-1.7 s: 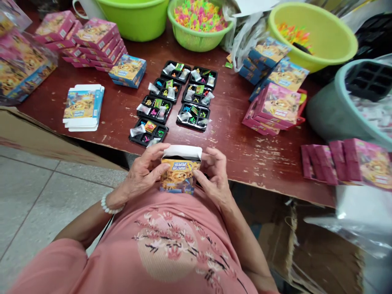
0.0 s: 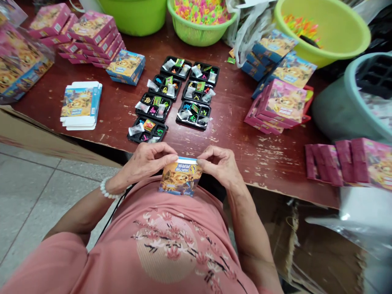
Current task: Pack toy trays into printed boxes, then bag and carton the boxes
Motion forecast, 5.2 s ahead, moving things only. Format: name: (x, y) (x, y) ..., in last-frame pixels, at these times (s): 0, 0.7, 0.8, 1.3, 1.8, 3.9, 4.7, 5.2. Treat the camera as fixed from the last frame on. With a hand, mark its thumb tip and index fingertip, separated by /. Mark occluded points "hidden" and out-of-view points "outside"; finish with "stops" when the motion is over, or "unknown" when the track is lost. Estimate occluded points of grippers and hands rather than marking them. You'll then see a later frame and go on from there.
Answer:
blue printed toy box: (180, 176) (180, 174) (179, 176) (182, 177) (185, 177) (197, 149) (192, 153) (175, 141)
left hand: (178, 159)/(177, 158) (176, 155)/(174, 159) (177, 157)/(175, 160) (177, 165)/(178, 165) (184, 169)/(186, 158) (184, 147)/(198, 143) (180, 154)/(198, 147) (175, 137)/(174, 132)
right hand: (196, 161)/(199, 163) (195, 160)/(199, 164) (195, 161)/(200, 164) (196, 165)/(199, 168) (197, 161)/(201, 166) (300, 131)/(296, 134) (192, 150)/(202, 142) (197, 147)/(201, 148)

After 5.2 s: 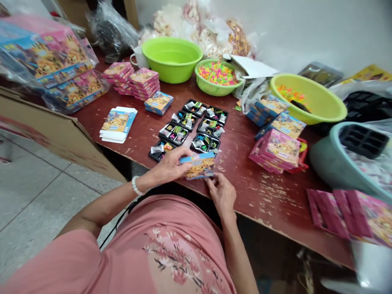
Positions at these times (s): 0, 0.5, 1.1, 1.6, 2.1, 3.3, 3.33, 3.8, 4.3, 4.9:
blue printed toy box: (198, 166) (176, 127) (160, 98) stops
blue printed toy box: (118, 123) (118, 123) (118, 123) (122, 119) (147, 123) (208, 188) (209, 190) (209, 186) (206, 194) (209, 183)
right hand: (207, 174)/(209, 175) (210, 176)/(209, 175) (209, 176)/(210, 175) (209, 176)/(210, 174) (202, 174)/(205, 165) (203, 196)/(204, 193) (202, 201)/(201, 197) (213, 183)/(209, 183) (210, 190)/(211, 193) (221, 179)/(227, 170)

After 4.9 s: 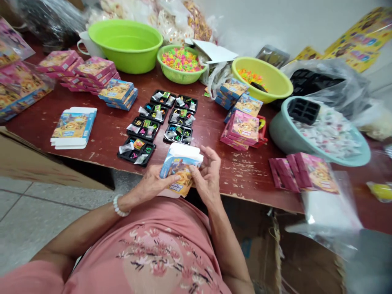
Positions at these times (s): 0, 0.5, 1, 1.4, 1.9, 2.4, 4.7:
blue printed toy box: (180, 170) (176, 178) (174, 185) stops
left hand: (183, 178)/(181, 175) (170, 173)/(163, 152) (170, 167)/(170, 162) (174, 172)/(173, 171) (175, 168)/(172, 172) (181, 171)/(175, 175) (171, 175)/(175, 170)
right hand: (191, 164)/(196, 154) (191, 171)/(197, 157) (191, 171)/(193, 169) (188, 176)/(190, 177) (189, 172)/(189, 175) (189, 174)/(188, 177) (255, 149)/(256, 155)

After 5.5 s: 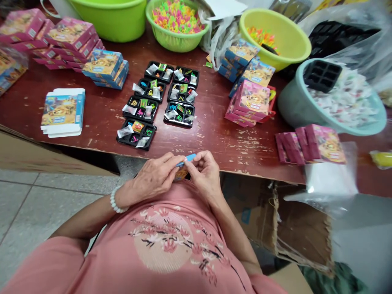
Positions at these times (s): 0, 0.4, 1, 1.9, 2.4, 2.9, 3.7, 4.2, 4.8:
blue printed toy box: (183, 166) (159, 172) (136, 169) (111, 152) (141, 145) (143, 144) (143, 144) (145, 145) (150, 158)
black plastic tray of toys: (137, 134) (137, 134) (137, 134) (146, 132) (162, 144) (163, 141) (164, 141) (163, 143) (149, 148)
left hand: (178, 166)/(188, 160) (142, 180)/(154, 162) (140, 188)/(135, 150) (122, 166)/(109, 135) (134, 159)/(141, 127) (144, 158)/(145, 128) (150, 159)/(145, 129) (150, 161)/(147, 130) (153, 160)/(149, 144)
right hand: (186, 161)/(194, 161) (178, 176)/(177, 170) (156, 136)/(156, 127) (146, 147)/(152, 121) (160, 160)/(156, 134) (161, 145)/(162, 137) (171, 145)/(171, 137) (166, 144)/(164, 144) (167, 150)/(174, 138)

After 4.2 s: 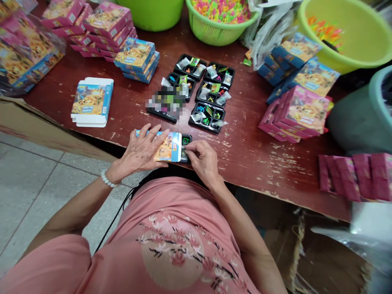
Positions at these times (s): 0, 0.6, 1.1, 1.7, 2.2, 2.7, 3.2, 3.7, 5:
blue printed toy box: (163, 147) (172, 168) (181, 182) (182, 180) (184, 184) (185, 184) (186, 185) (186, 186) (197, 150)
black plastic tray of toys: (184, 149) (174, 158) (183, 166) (183, 166) hidden hidden hidden hidden hidden
left hand: (166, 164)/(167, 131) (175, 170)/(172, 151) (174, 177)/(166, 165) (169, 171)/(168, 165) (175, 170)/(170, 160) (179, 169)/(181, 163) (181, 164)/(179, 169) (189, 173)/(184, 170) (180, 150)/(188, 144)
right hand: (186, 149)/(184, 149) (192, 163)/(201, 149) (196, 174)/(196, 163) (196, 172)/(195, 163) (200, 170)/(200, 165) (197, 164)/(200, 166) (200, 170)/(199, 168) (201, 179)/(200, 173) (317, 134)/(314, 140)

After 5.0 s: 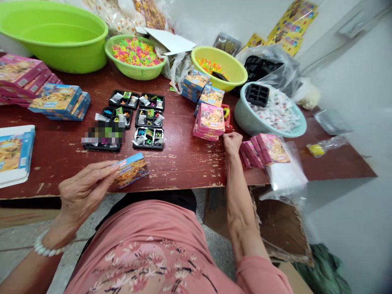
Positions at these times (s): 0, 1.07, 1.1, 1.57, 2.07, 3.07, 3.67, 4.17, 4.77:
blue printed toy box: (129, 171) (122, 172) (121, 172) (102, 162) (77, 136) (37, 93) stops
blue printed toy box: (12, 154) (12, 154) (12, 154) (12, 154) (12, 154) outside (114, 166) (116, 187) (134, 185)
left hand: (115, 175)/(120, 168) (125, 177)/(134, 163) (124, 176)/(134, 162) (97, 158)/(93, 152) unknown
right hand: (224, 129)/(224, 134) (129, 169)/(136, 153) (129, 169)/(136, 152) (149, 163)/(150, 159) (151, 162)/(152, 160) (150, 163)/(151, 161) (125, 164)/(130, 152) (132, 177)/(138, 179) (131, 198)/(131, 197)

